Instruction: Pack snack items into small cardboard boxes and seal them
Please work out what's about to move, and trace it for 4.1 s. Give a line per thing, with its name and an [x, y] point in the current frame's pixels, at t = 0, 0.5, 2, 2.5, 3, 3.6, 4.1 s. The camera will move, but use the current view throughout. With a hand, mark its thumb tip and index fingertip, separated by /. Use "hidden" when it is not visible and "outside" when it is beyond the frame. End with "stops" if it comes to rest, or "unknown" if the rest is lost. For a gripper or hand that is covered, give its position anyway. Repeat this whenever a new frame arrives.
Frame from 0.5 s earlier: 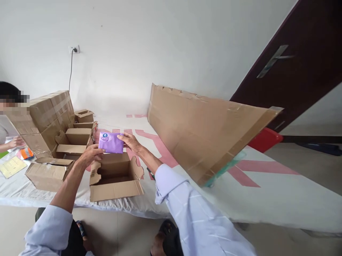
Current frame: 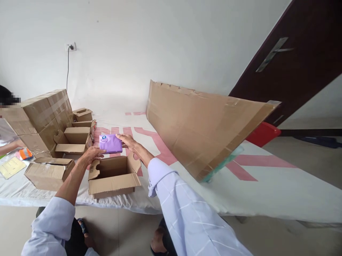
purple tissue pack: [111, 144] [113, 146] [145, 139] [156, 146] [154, 148] [132, 142] hidden
small cardboard box: [114, 176] [114, 176] [114, 176] [114, 176] [114, 176] [113, 158] [80, 146]
small cardboard box: [73, 142] [73, 142] [73, 142] [82, 131] [93, 127] [88, 122] [88, 122]
right hand: [113, 135]/[116, 138] [123, 145]/[122, 141] [149, 145]/[152, 139] [158, 151]/[161, 147] [156, 152]/[159, 150] [132, 145]/[138, 144] [94, 146]/[94, 139]

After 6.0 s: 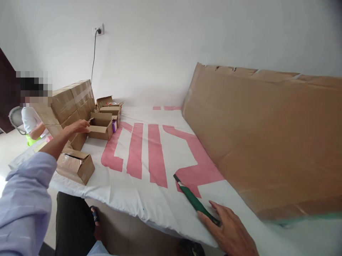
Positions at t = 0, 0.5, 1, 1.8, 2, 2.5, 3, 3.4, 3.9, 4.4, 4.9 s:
small cardboard box: [75, 166] [73, 166] [111, 172] [116, 173] [116, 172] [116, 172] [116, 171] [116, 170] [115, 167] [116, 166] [120, 172]
green utility knife: [196, 203] [192, 201] [196, 197] [89, 172] [83, 169] [80, 170] [84, 180] [106, 188] [190, 183] [186, 214] [186, 214]
right hand: [201, 210]/[205, 203] [196, 210]/[197, 205] [200, 200]/[198, 200] [121, 155]/[125, 160] [116, 152]/[120, 158] [112, 153]/[117, 160] [121, 154]/[126, 162] [141, 159]/[146, 167] [201, 182]/[194, 177] [163, 177]/[163, 164] [133, 182]/[129, 152]

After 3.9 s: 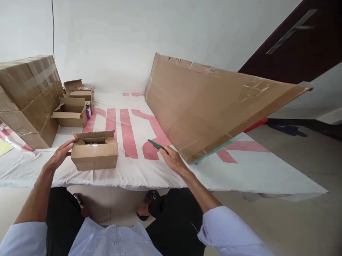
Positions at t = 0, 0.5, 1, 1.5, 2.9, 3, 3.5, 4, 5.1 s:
small cardboard box: [95, 151] [95, 150] [99, 156] [107, 154] [106, 152] [106, 153] [107, 152] [107, 152] [109, 159]
green utility knife: [157, 146] [161, 160] stops
green and clear snack bag: hidden [100, 154] [100, 154] [100, 154] [102, 159] [102, 159] [103, 159] [103, 158] [116, 137]
left hand: [74, 143]/[79, 139] [71, 163]/[79, 137] [87, 169]/[83, 139] [96, 155]/[92, 147] [96, 170]/[89, 144] [96, 171]/[90, 146] [96, 170]/[91, 147] [95, 169]/[92, 148] unknown
right hand: [160, 149]/[155, 147] [136, 151]/[134, 142] [112, 161]/[106, 136] [113, 149]/[110, 139] [119, 154]/[119, 155] [118, 155]/[118, 154] [118, 158]/[116, 156] [118, 153]/[114, 155] [102, 117]/[106, 114]

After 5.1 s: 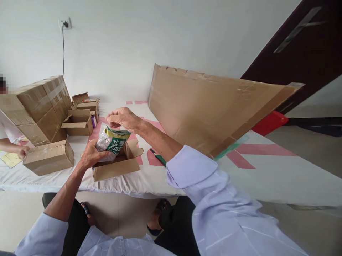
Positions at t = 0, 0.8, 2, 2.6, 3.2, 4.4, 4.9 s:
small cardboard box: [116, 163] [116, 163] [116, 163] [116, 163] [116, 163] [106, 149] [85, 135]
green and clear snack bag: [112, 142] [91, 121] [98, 129] [98, 129] [98, 128] [125, 120] [112, 130]
right hand: [105, 125]/[109, 123] [103, 127]/[103, 128] [102, 136]/[103, 136] [103, 137]/[103, 136] [103, 140]/[103, 135] [128, 131]/[131, 129] [118, 137]/[121, 135]

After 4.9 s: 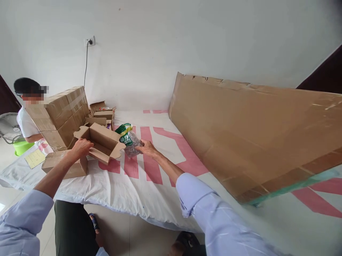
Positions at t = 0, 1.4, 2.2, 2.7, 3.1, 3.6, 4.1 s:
small cardboard box: [100, 143] [97, 147] [91, 146] [89, 145] [89, 145] [91, 142] [94, 138]
green utility knife: [193, 186] [193, 186] [193, 186] [193, 186] [193, 186] [185, 179] [186, 179]
left hand: [88, 150]/[91, 152] [83, 149]/[84, 151] [80, 154]/[82, 155] [94, 164]/[88, 156] [92, 149]/[94, 153] [94, 145]/[96, 148] [97, 139]/[96, 143]
right hand: [135, 148]/[138, 146] [108, 139]/[104, 139] [106, 141]/[102, 137] [109, 141]/[108, 134] [152, 164]/[149, 157] [183, 185]/[184, 179] [185, 184]/[184, 179]

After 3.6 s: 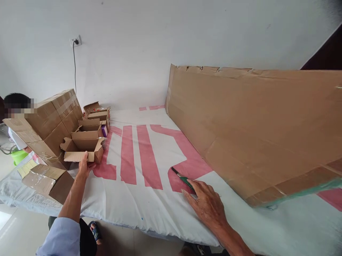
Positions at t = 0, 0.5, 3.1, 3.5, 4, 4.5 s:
small cardboard box: [48, 183] [48, 183] [52, 185] [98, 196] [114, 200] [117, 198]
green utility knife: [186, 183] [187, 182] [188, 184] [189, 185] [192, 183] [148, 188]
left hand: [87, 152]/[90, 154] [90, 145]/[91, 148] [41, 172]/[38, 172] [84, 183]/[80, 175] [93, 189]/[92, 182] [94, 188]/[94, 179]
right hand: [185, 189]/[185, 181] [186, 188]/[186, 182] [193, 193]/[193, 186] [193, 193]/[193, 186] [197, 193]/[196, 188] [147, 197]/[150, 199]

